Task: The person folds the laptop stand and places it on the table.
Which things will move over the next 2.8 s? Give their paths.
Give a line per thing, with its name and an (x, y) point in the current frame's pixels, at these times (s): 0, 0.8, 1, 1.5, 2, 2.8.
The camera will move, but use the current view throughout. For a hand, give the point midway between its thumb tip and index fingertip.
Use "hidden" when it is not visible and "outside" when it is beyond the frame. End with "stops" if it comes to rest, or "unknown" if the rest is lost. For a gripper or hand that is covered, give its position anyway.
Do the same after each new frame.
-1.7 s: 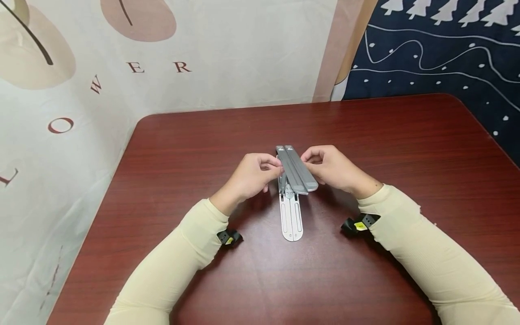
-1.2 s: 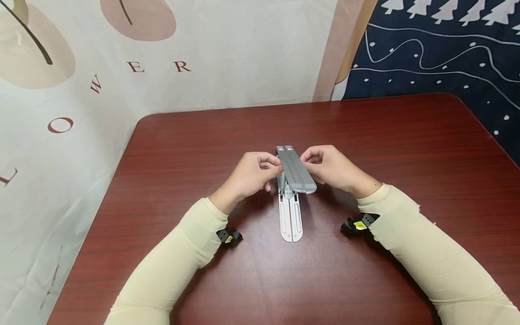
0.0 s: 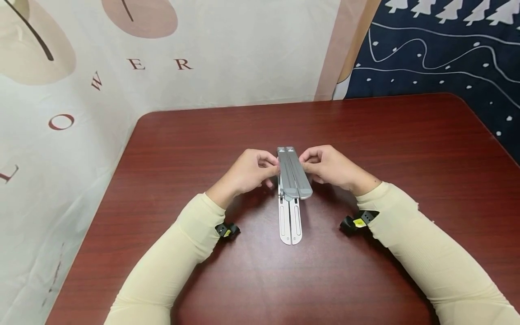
silver folding laptop stand: (292, 190) (291, 193) (290, 195) (290, 197) stops
left hand: (273, 169) (272, 172) (272, 172) (272, 173) (273, 174) (271, 180)

